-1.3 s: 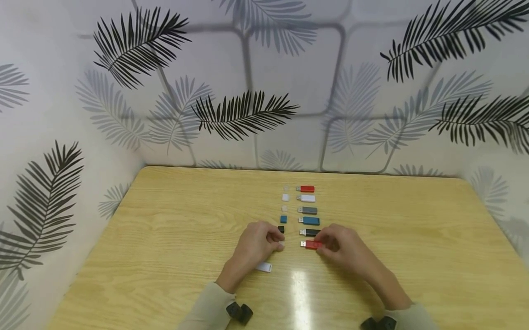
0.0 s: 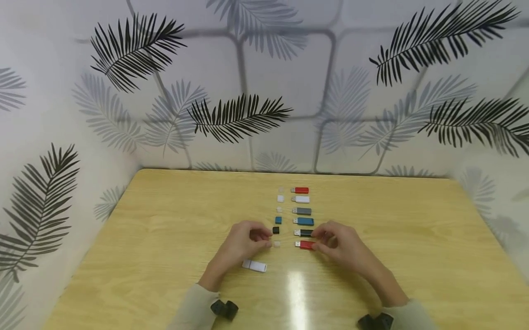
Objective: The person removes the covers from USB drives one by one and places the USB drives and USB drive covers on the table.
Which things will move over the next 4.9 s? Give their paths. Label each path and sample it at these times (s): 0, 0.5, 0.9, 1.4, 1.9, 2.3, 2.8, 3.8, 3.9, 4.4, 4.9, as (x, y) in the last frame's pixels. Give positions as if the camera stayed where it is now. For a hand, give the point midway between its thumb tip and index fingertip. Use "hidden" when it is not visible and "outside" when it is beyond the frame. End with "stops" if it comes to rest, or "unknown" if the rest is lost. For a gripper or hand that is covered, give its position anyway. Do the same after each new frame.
white USB drive: (258, 267) (258, 267) (259, 267) (260, 265) (277, 255) (289, 245) (298, 237) (298, 240) stops
white USB cap: (246, 264) (246, 264) (248, 264) (249, 263) (264, 255) (277, 244) (285, 235) (285, 238) stops
left hand: (273, 234) (264, 243) (258, 253) (258, 258) (273, 249) (284, 239) (289, 231) (287, 235) stops
right hand: (311, 236) (305, 234) (295, 240) (291, 242) (287, 243) (289, 241) (298, 233) (296, 237) stops

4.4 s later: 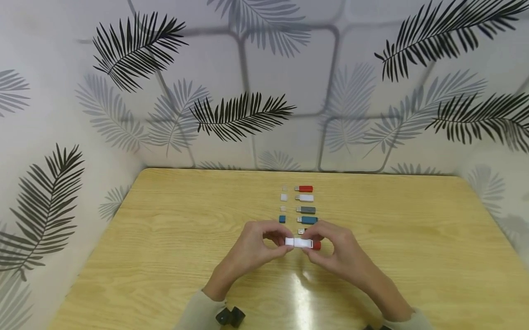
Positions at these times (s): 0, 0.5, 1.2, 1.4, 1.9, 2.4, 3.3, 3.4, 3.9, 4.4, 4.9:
white USB drive: (303, 243) (303, 243) (304, 243) (304, 243) (303, 243) (303, 244) (315, 233) (313, 230) (323, 232) (325, 233) (321, 247)
white USB cap: (289, 241) (289, 242) (290, 242) (289, 243) (288, 241) (289, 242) (261, 222) (271, 226) (275, 228) (272, 231) (273, 244)
left hand: (292, 237) (291, 238) (291, 238) (291, 237) (289, 237) (289, 237) (266, 221) (270, 221) (278, 223) (275, 227) (275, 239)
right hand: (301, 239) (302, 239) (303, 239) (302, 240) (302, 239) (302, 240) (318, 231) (315, 228) (322, 229) (323, 230) (320, 244)

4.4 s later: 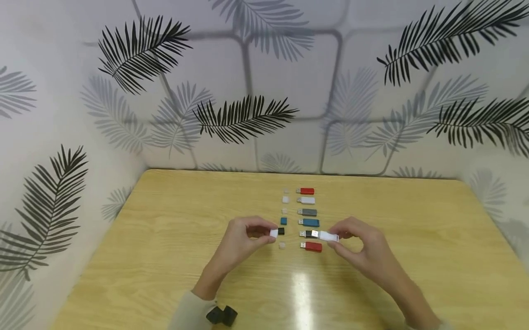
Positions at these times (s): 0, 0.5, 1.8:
white USB drive: (326, 236) (322, 250) hidden
white USB cap: (274, 234) (275, 247) hidden
left hand: (277, 229) (276, 242) unknown
right hand: (325, 233) (322, 247) unknown

